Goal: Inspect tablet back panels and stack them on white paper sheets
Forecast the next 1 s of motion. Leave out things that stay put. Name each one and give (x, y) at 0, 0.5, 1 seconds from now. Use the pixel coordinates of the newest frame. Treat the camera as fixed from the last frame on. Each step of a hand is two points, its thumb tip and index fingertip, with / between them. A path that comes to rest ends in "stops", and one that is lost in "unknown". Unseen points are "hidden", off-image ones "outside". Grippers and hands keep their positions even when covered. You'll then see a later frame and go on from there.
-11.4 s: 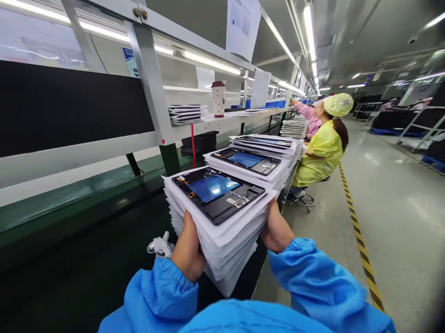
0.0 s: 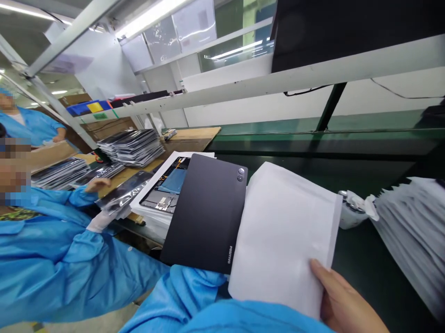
white paper sheet: (286, 240) (284, 242) (309, 249)
right hand: (308, 258)/(303, 258) (306, 261)/(302, 261) (302, 260)/(295, 252)

